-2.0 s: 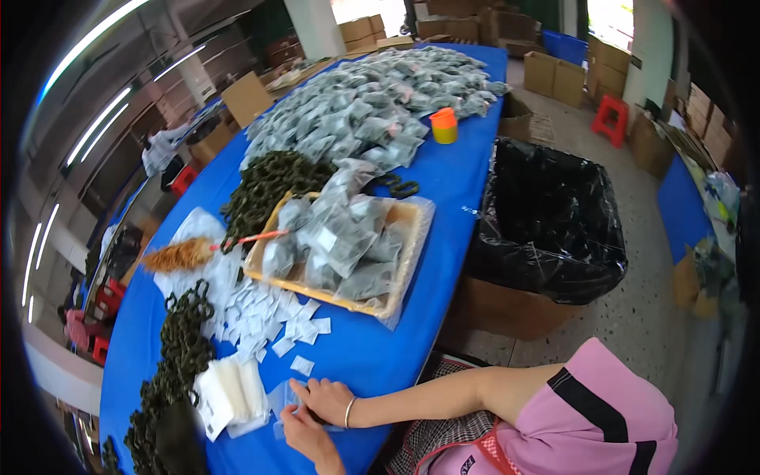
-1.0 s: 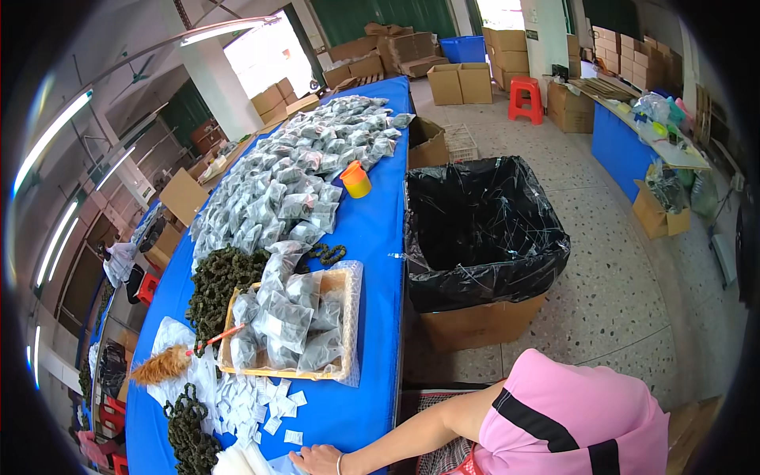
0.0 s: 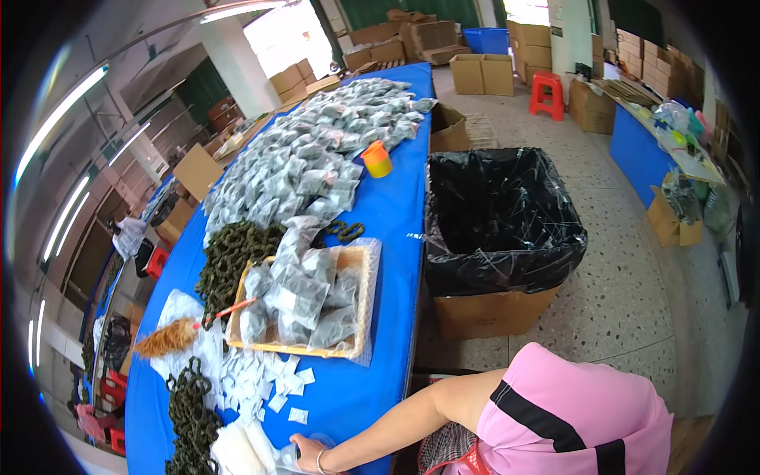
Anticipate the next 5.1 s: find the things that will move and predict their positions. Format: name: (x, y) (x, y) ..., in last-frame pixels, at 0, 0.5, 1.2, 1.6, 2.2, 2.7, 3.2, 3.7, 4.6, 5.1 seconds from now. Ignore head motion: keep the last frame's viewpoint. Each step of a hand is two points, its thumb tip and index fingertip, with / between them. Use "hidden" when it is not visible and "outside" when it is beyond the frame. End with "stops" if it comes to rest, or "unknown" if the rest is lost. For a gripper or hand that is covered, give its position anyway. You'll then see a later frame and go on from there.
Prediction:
clear plastic bag with scrunchies: (291, 457) (307, 469) (319, 462) (318, 457) (314, 459) (332, 456) (326, 454) (335, 457) (263, 303) (274, 329)
left hand: (333, 465)/(328, 464) outside outside outside/(348, 472) outside/(341, 474) outside outside/(345, 474) outside outside outside
right hand: (288, 451)/(281, 433) (318, 451)/(306, 443) outside outside outside (484, 201)/(480, 191) (367, 433)/(359, 439) (334, 447)/(341, 443) (268, 319)/(259, 291) (310, 420)/(305, 415)

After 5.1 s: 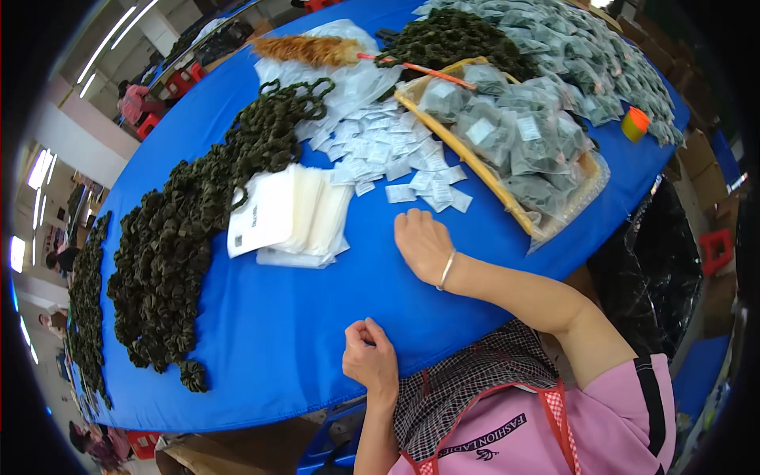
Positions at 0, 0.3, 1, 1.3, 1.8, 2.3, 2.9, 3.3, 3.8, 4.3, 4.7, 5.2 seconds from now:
clear plastic bag: hidden hidden hidden hidden hidden hidden (257, 210) (254, 210) (250, 236) (344, 298) (339, 295) (334, 300)
small white sachet: (404, 237) (399, 243) (388, 258) (380, 257) (355, 251) (339, 260) hidden hidden hidden hidden hidden hidden
thin dark green scrunchie: (237, 197) (237, 197) (237, 196) (260, 211) (355, 257) (338, 271) (376, 264) (376, 263) (376, 250) hidden hidden hidden
large dark green scrunchie: hidden hidden hidden hidden (211, 208) (328, 268) (374, 267) (372, 266) (373, 255) (391, 350) (394, 347) (390, 331)
left hand: (369, 319)/(367, 327) (375, 320)/(373, 326) (243, 220)/(232, 208) (254, 212)/(263, 214) (213, 206)/(202, 206) (312, 277)/(321, 259) (278, 218)/(274, 217) (255, 226)/(252, 229) (247, 244)/(252, 247) (367, 322)/(364, 315) (359, 314)/(355, 309) (367, 308)/(365, 302)
right hand: (405, 239)/(405, 230) (416, 222)/(409, 214) (388, 264)/(385, 255) (379, 263)/(375, 258) (359, 250)/(351, 239) (341, 265)/(333, 248) (373, 254)/(364, 242) (370, 249)/(362, 238) (372, 234)/(366, 223) (386, 347)/(372, 341) (388, 338)/(380, 330) (382, 309)/(367, 275)

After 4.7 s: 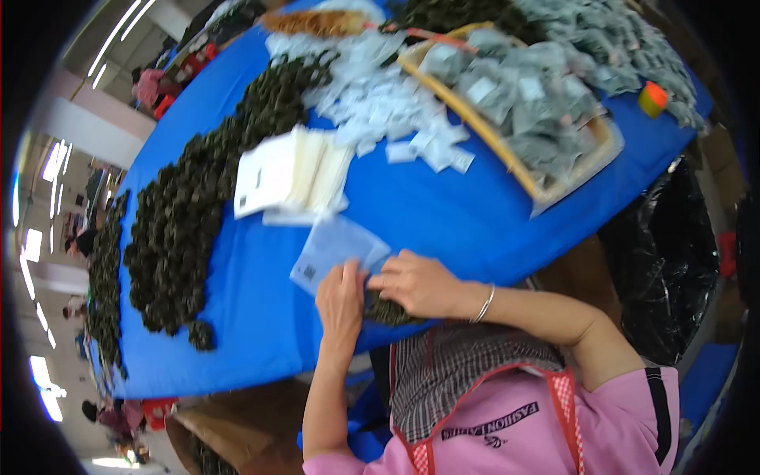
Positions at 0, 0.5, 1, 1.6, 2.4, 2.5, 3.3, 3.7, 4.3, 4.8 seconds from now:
clear plastic bag: (337, 252) (332, 257) (351, 221) (360, 255) (344, 266) (358, 260) (360, 255) (395, 261) (393, 253) (401, 264)
small white sachet: hidden hidden hidden hidden hidden hidden hidden hidden (391, 258) (406, 269)
large dark green scrunchie: (389, 306) (387, 290) (392, 252) (378, 251) (336, 256) (347, 247) (353, 242) (388, 243) (391, 250) (399, 262)
left hand: (358, 272)/(354, 267) (365, 265)/(363, 260) (388, 273)/(356, 258) (408, 289)/(357, 266) (351, 296)/(320, 292) (346, 295)/(348, 301) (353, 288)/(369, 292) (377, 304)/(376, 305) (383, 295)/(384, 295) (369, 289)/(380, 300)
right hand: (383, 297)/(376, 289) (380, 268)/(365, 232) (393, 214)/(395, 197) (391, 237)/(403, 209) (373, 255)/(367, 236) (392, 259)/(391, 243) (404, 311)/(403, 311) (679, 244)/(684, 234) (434, 279)/(437, 274) (420, 264)/(426, 266)

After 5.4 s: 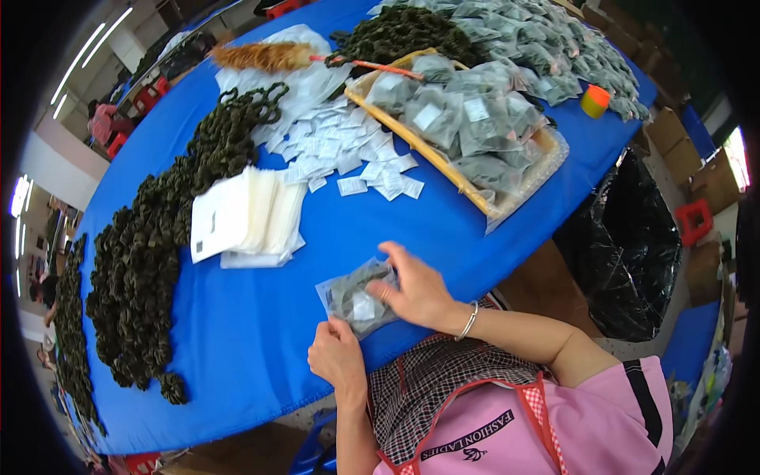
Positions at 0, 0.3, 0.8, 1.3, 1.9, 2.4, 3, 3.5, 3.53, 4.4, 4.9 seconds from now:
clear plastic bag: (361, 298) (384, 200) (446, 80) (448, 84) (448, 84) (448, 84) (448, 84) (448, 84) (448, 84) hidden hidden
clear plastic bag: hidden hidden hidden hidden hidden hidden (220, 219) (220, 219) (220, 219) (332, 254) (374, 249)
small white sachet: (363, 308) (390, 216) hidden hidden hidden hidden hidden hidden hidden hidden hidden
large dark green scrunchie: (361, 296) (386, 196) hidden hidden hidden hidden hidden hidden hidden hidden hidden
large dark green scrunchie: (173, 388) (173, 388) (173, 388) (173, 388) (173, 388) (173, 388) (211, 322) (211, 281) stops
small white sachet: hidden hidden hidden hidden hidden (345, 229) (299, 148) (259, 112) (264, 109) (389, 265) hidden
thin dark green scrunchie: hidden hidden (276, 92) (276, 92) (276, 92) (276, 92) (276, 92) (276, 90) (275, 91) (389, 278) hidden
left hand: (332, 318)/(334, 332) (324, 320)/(314, 324) (333, 323)/(327, 324) (337, 326)/(331, 327) (335, 323)/(330, 324) (198, 343)/(187, 341) (221, 343)/(211, 334) (220, 311)/(216, 304) (219, 303)/(217, 296) (334, 297)/(330, 291) (355, 293)/(341, 290)
right hand: (372, 287)/(383, 251) (398, 202)/(411, 157) (430, 78)/(437, 66) (350, 158)/(348, 155) (316, 172)/(308, 167) (341, 228)/(341, 225) (294, 155)/(296, 150) (259, 118)/(259, 115) (260, 115)/(260, 111) (386, 268)/(379, 248) (361, 323)/(361, 314)

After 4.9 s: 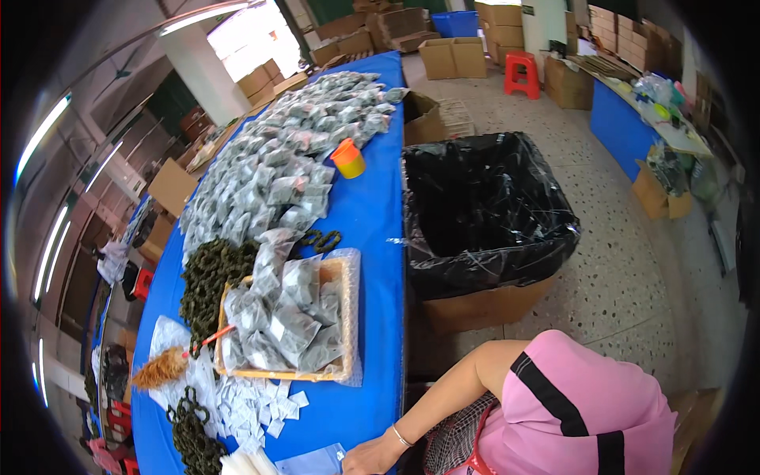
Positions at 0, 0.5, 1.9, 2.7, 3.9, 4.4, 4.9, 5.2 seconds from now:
clear plastic bag: (311, 463) (311, 463) outside outside outside outside (300, 471) (290, 473)
large dark green scrunchie: outside outside outside outside outside outside (339, 470) (345, 471)
small white sachet: hidden hidden hidden hidden hidden outside (337, 462) (337, 465)
thin dark green scrunchie: hidden hidden (390, 469) (355, 465) outside outside (345, 468) (351, 470)
left hand: outside outside outside outside/(330, 474) outside outside (334, 474)/(323, 469) (319, 472)/(316, 471)
right hand: outside outside (385, 467)/(374, 469) (340, 461)/(320, 454) outside outside (333, 470)/(311, 458) (340, 468)/(308, 456)

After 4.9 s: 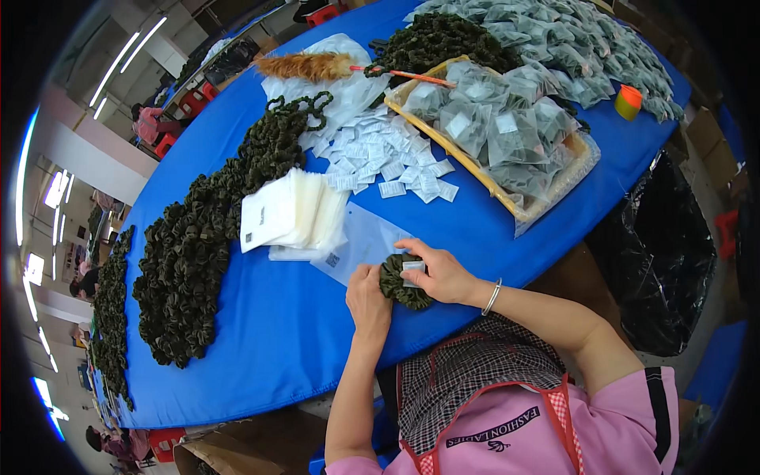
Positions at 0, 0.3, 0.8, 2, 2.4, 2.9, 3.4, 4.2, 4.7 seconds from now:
clear plastic bag: (368, 246) (362, 239) (381, 238) (382, 262) (379, 266) (380, 268) (396, 273) (395, 276) (404, 282)
large dark green scrunchie: (406, 281) (404, 287) (401, 263) (373, 260) (371, 259) (370, 258) (388, 261) (400, 275) (406, 279)
small white sachet: (413, 273) (405, 275) (413, 251) (364, 256) (361, 259) (356, 263) (378, 263) (392, 286) (391, 293)
thin dark green scrunchie: (410, 285) (407, 290) (403, 267) hidden hidden hidden hidden hidden hidden
left hand: (384, 278)/(383, 265) (378, 263)/(377, 259) (391, 281)/(367, 269) (385, 292)/(381, 302) (376, 306)/(393, 306) (363, 301)/(379, 301) (368, 317)/(359, 305) (376, 299)/(382, 312) (373, 298)/(376, 311)
right hand: (404, 276)/(397, 245) (404, 280)/(393, 241) (405, 249)/(408, 228) (438, 254)/(438, 249) (396, 321)/(394, 316) (467, 303)/(469, 302) (648, 234)/(648, 227) (419, 262)/(429, 265) (680, 228)/(687, 230)

